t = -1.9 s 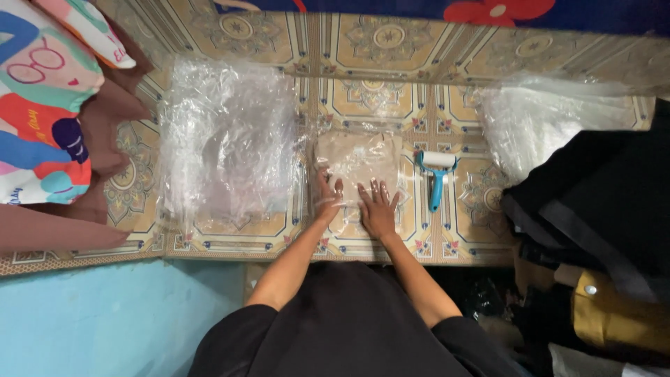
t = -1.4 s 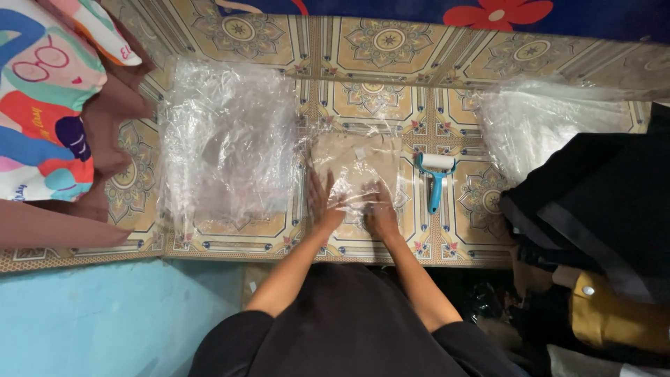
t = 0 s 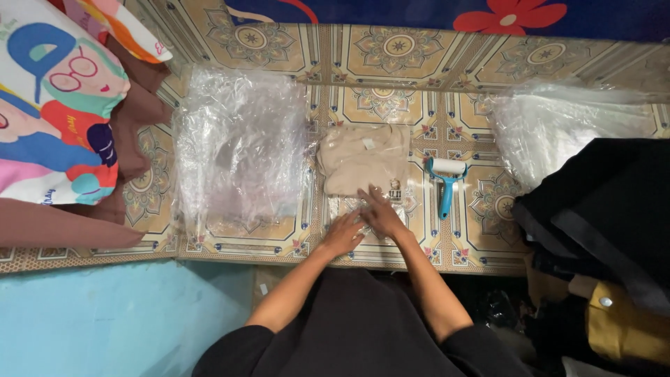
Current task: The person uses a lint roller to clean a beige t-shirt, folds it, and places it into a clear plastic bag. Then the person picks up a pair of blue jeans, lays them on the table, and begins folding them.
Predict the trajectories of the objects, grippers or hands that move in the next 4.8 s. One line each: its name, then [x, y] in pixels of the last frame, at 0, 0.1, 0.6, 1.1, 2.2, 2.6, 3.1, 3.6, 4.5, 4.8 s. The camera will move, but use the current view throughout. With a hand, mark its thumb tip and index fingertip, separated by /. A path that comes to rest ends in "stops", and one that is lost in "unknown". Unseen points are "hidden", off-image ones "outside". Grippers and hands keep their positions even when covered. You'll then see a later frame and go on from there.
beige t-shirt in clear plastic bag: [364, 163] [363, 164] [366, 165] [363, 174] [366, 173] [364, 173] [368, 165] [368, 179] [373, 203] [424, 224]
left hand: [364, 237]/[368, 224] [362, 234]/[365, 227] [359, 185]/[356, 165] [352, 201]/[351, 178] [327, 202]/[314, 195] [322, 202]/[313, 200] [332, 169]/[330, 175] [328, 202]/[307, 186] [356, 195]/[340, 185] [405, 209]/[393, 193]
right hand: [360, 212]/[356, 189] [365, 226]/[361, 206] [384, 178]/[392, 152] [374, 198]/[382, 178] [402, 211]/[409, 205] [404, 200]/[403, 199] [401, 173]/[411, 182] [403, 205]/[422, 195] [390, 210]/[401, 203] [439, 239]/[447, 235]

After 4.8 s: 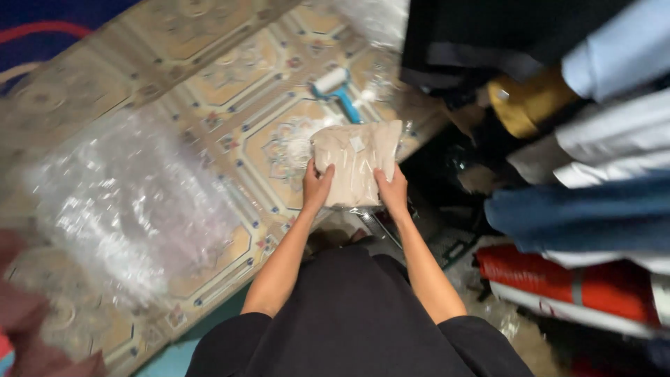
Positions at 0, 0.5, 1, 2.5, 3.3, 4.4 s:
beige t-shirt in clear plastic bag: [355, 164] [479, 200] [487, 217] [546, 256] stops
blue jeans: [586, 217] [586, 217] [586, 217] outside outside outside
left hand: [334, 163]/[318, 155] [469, 190]/[456, 167] [462, 219]/[466, 208] outside outside outside
right hand: [377, 168]/[383, 161] [484, 211]/[498, 210] [505, 242]/[523, 242] outside outside [607, 255]/[629, 246]

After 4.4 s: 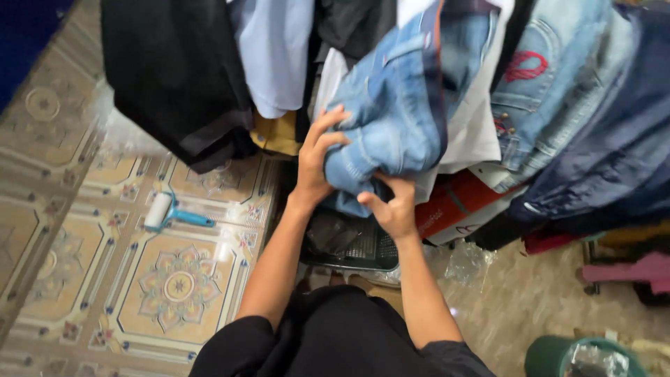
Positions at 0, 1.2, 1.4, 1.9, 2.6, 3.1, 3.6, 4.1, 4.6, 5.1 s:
blue jeans: [398, 110] [130, 279] [105, 321] [101, 330] [96, 317] [106, 313] [40, 339] [71, 338] [96, 336] [114, 327]
left hand: [359, 152]/[349, 141] [78, 338]/[111, 298] [93, 345]/[114, 312] [84, 367]/[99, 343] [125, 371]/outside [149, 316]/[109, 312] outside [146, 356]/[128, 365] [107, 356]/outside [123, 333]/[81, 359]
right hand: [355, 198]/[366, 176] [181, 239]/[175, 243] [92, 303]/[99, 274] [166, 294]/[160, 275] [97, 259]/[96, 233] [89, 236]/[109, 227] [60, 255]/[61, 221] [150, 288]/[107, 295] [129, 283]/[132, 283] [140, 270]/[120, 235]

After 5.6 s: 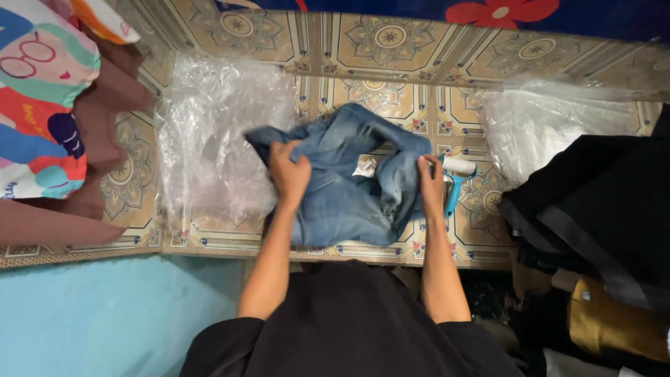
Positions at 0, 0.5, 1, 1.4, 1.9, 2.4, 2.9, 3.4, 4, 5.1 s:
blue jeans: [343, 180] [326, 185] [332, 188] [329, 186] [327, 188] [321, 189] [324, 191] [324, 188] [325, 185] [326, 176]
left hand: [302, 159]/[301, 146] [335, 178]/[338, 160] [328, 177]/[325, 176] [333, 178]/[331, 173] [331, 164]/[328, 159] [335, 162]/[329, 156] [336, 178]/[335, 171] [328, 138]/[322, 129] [310, 174]/[313, 160] [345, 117]/[332, 98]
right hand: [419, 158]/[423, 156] [383, 170]/[390, 144] [408, 169]/[414, 169] [398, 170]/[398, 169] [386, 143]/[382, 141] [372, 187]/[375, 173] [402, 194]/[403, 183] [409, 157]/[410, 150] [394, 185]/[393, 181] [433, 130]/[443, 116]

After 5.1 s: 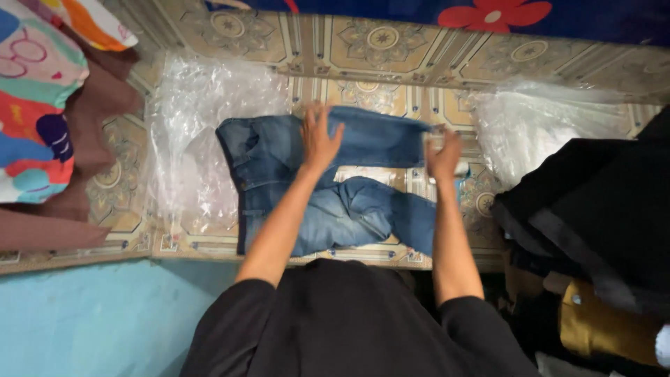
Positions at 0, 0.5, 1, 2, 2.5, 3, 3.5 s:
blue lint roller: [461, 175] [461, 175] [461, 175] [424, 188] [420, 159] [417, 143] [384, 143]
left hand: [342, 126]/[329, 107] [318, 177]/[332, 151] [360, 188]/[371, 175] [378, 202]/[386, 186] [372, 193]/[369, 174] [371, 193]/[365, 176] [358, 190]/[354, 174]
right hand: [430, 139]/[440, 125] [386, 178]/[384, 162] [390, 193]/[390, 179] [423, 203]/[424, 192] [417, 169]/[421, 161] [415, 155]/[417, 144] [385, 150]/[385, 139]

